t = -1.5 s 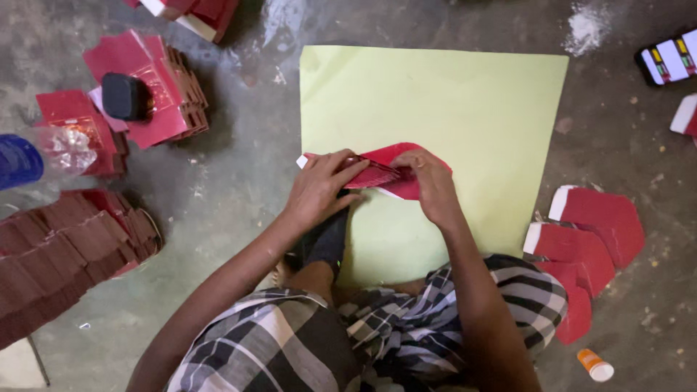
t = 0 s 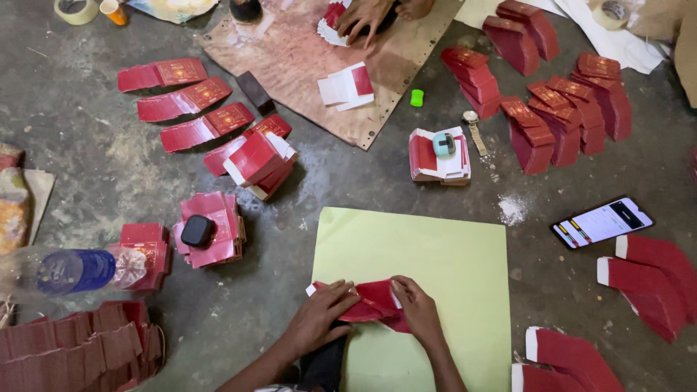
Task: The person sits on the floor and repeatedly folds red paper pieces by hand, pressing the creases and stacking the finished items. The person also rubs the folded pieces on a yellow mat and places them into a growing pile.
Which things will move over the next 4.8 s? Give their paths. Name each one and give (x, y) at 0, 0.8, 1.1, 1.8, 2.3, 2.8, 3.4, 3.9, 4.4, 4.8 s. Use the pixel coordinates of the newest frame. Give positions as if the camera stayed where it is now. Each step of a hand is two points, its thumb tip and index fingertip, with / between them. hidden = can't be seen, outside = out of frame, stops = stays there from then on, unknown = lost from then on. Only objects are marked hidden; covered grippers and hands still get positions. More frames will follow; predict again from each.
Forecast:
stack of red paper pieces with white tabs: (368, 302) (378, 292) (375, 287) (371, 280) (373, 282) (371, 279) stops
left hand: (349, 328)/(356, 292) (357, 317)/(363, 285) (355, 315)/(361, 281) (356, 310)/(361, 274) (355, 309)/(359, 274) (353, 307)/(358, 272) (353, 304)/(354, 269) (350, 309)/(355, 278) (348, 310)/(353, 274) (349, 307)/(352, 273)
right hand: (393, 282)/(391, 277) (397, 276)/(397, 271) (399, 277)/(406, 272) (387, 273)/(389, 267) (394, 276)/(398, 267) (383, 273)/(388, 265) (374, 280)/(378, 274) (382, 267)/(384, 263) (380, 276)/(387, 271) (379, 273)/(385, 261)

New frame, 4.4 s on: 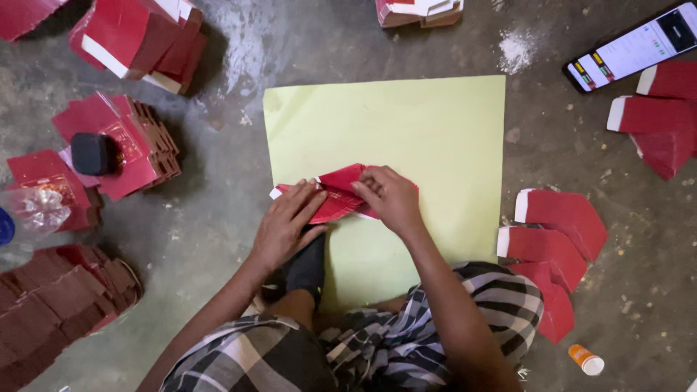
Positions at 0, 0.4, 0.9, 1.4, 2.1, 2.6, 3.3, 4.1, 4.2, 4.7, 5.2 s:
left hand: (325, 227)/(323, 189) (326, 224)/(322, 187) (323, 220)/(322, 186) (323, 221)/(321, 190) (314, 217)/(320, 186) stops
right hand: (357, 183)/(364, 175) (355, 181)/(361, 165) (368, 178)/(373, 170) (340, 194)/(347, 172) (353, 177)/(356, 163) (356, 181)/(365, 166) (349, 193)/(355, 180) (354, 179)/(360, 165) (356, 186)/(362, 176) (347, 186)/(355, 173) (347, 184)/(356, 174)

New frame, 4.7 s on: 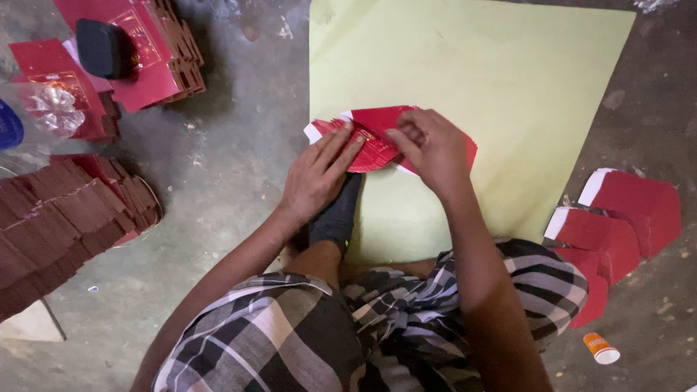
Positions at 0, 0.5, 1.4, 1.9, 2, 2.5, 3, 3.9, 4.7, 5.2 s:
left hand: (343, 167)/(360, 138) (344, 168)/(357, 137) (340, 164)/(353, 138) (340, 164)/(351, 135) (339, 165)/(349, 134) (336, 161)/(344, 133) (334, 164)/(342, 134) (330, 165)/(341, 136) (329, 162)/(336, 131) (328, 156)/(334, 130)
right hand: (390, 135)/(401, 120) (389, 132)/(401, 121) (384, 126)/(397, 109) (381, 123)/(393, 103) (382, 125)/(391, 116) (381, 123)/(393, 113) (381, 124)/(388, 111) (367, 133)/(378, 116) (359, 127)/(366, 110) (354, 127)/(362, 113)

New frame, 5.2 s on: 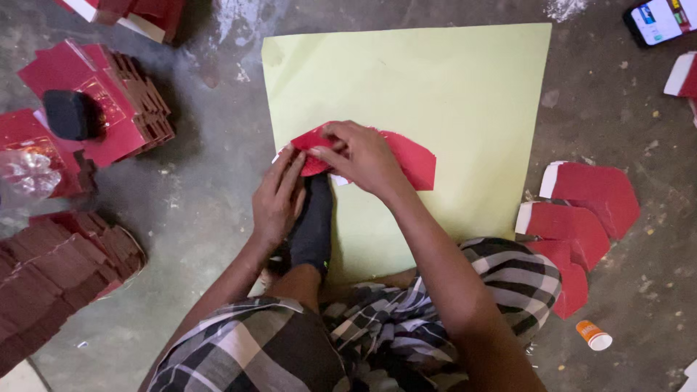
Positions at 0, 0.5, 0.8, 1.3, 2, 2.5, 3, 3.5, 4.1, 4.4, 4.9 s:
stack of red paper pieces with white tabs: (346, 156) (348, 155) (351, 155) (353, 156) (357, 159) (364, 162) (366, 163) (370, 161) (366, 163) (374, 165) (368, 167)
left hand: (300, 185)/(302, 161) (299, 184)/(299, 159) (301, 184)/(302, 160) (300, 184)/(300, 160) (300, 182)/(297, 158) (299, 173)/(299, 147) (302, 168)/(301, 148) (325, 164)/(315, 133) (333, 163)/(312, 133) (334, 163)/(316, 129) (352, 165)/(350, 129)
right hand: (319, 156)/(326, 142) (317, 152)/(326, 139) (314, 152)/(325, 134) (310, 156)/(317, 137) (325, 143)/(328, 131) (332, 146)/(321, 126) (334, 145)/(333, 136) (345, 169)/(331, 144) (388, 179)/(415, 163) (413, 152)/(407, 151) (363, 173)/(395, 150)

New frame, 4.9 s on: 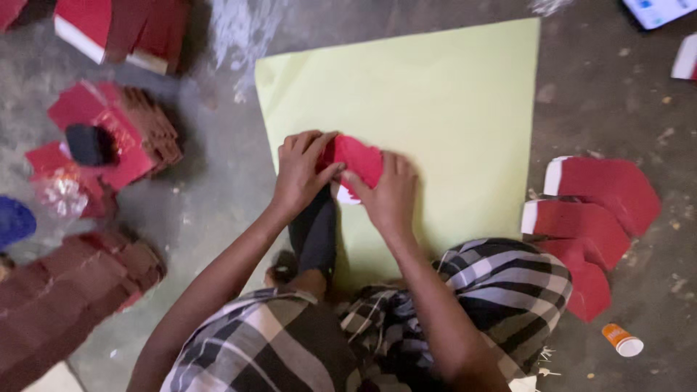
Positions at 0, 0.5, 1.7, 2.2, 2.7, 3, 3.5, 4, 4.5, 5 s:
stack of red paper pieces with white tabs: (354, 166) (363, 188) (364, 171) (365, 159) (366, 206) (379, 226) (366, 191) (357, 176) (356, 168) (349, 173)
left hand: (339, 165)/(333, 130) (347, 188)/(361, 158) (353, 197)/(362, 144) (363, 179)/(345, 165) (361, 220)/(369, 198) (366, 235)/(379, 214) (351, 216)/(358, 193) (343, 203)/(342, 158) (345, 167)/(346, 155) (333, 164)/(341, 157)
right hand: (349, 171)/(380, 146) (359, 200)/(392, 188) (356, 198)/(376, 151) (396, 153)/(367, 143) (388, 195)/(416, 158) (381, 220)/(428, 177) (411, 200)/(432, 170) (391, 193)/(415, 143) (376, 172)/(411, 141) (342, 207)/(358, 162)

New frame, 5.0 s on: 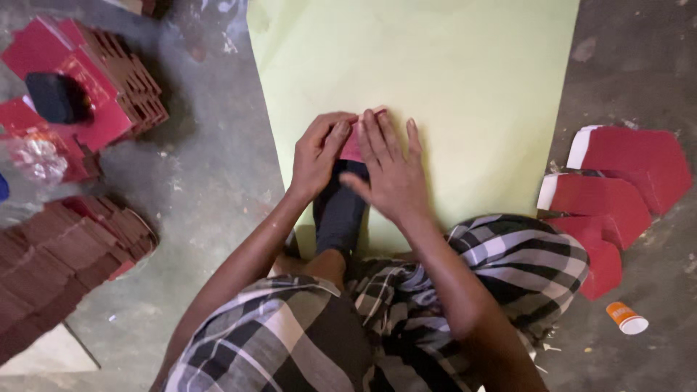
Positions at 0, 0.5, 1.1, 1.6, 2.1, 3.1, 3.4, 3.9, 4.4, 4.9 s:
stack of red paper pieces with white tabs: (359, 138) (367, 129) (364, 147) (395, 148) (382, 128) (381, 111) (352, 153) (364, 148) (363, 138) (356, 149)
left hand: (342, 127)/(351, 120) (352, 126)/(358, 118) (371, 159)/(358, 117) (386, 166)/(371, 143) (379, 125)/(370, 114) (373, 119)/(365, 91) (342, 169)/(344, 129) (343, 126)/(351, 131) (340, 120)/(349, 124) (352, 155)/(345, 124)
right hand: (351, 176)/(370, 126) (370, 154)/(409, 109) (427, 141)/(420, 82) (442, 116)/(405, 130) (450, 96)/(456, 69) (381, 144)/(407, 115) (345, 195)/(378, 147) (399, 170)/(419, 121) (427, 115)/(407, 91) (411, 135)/(363, 123)

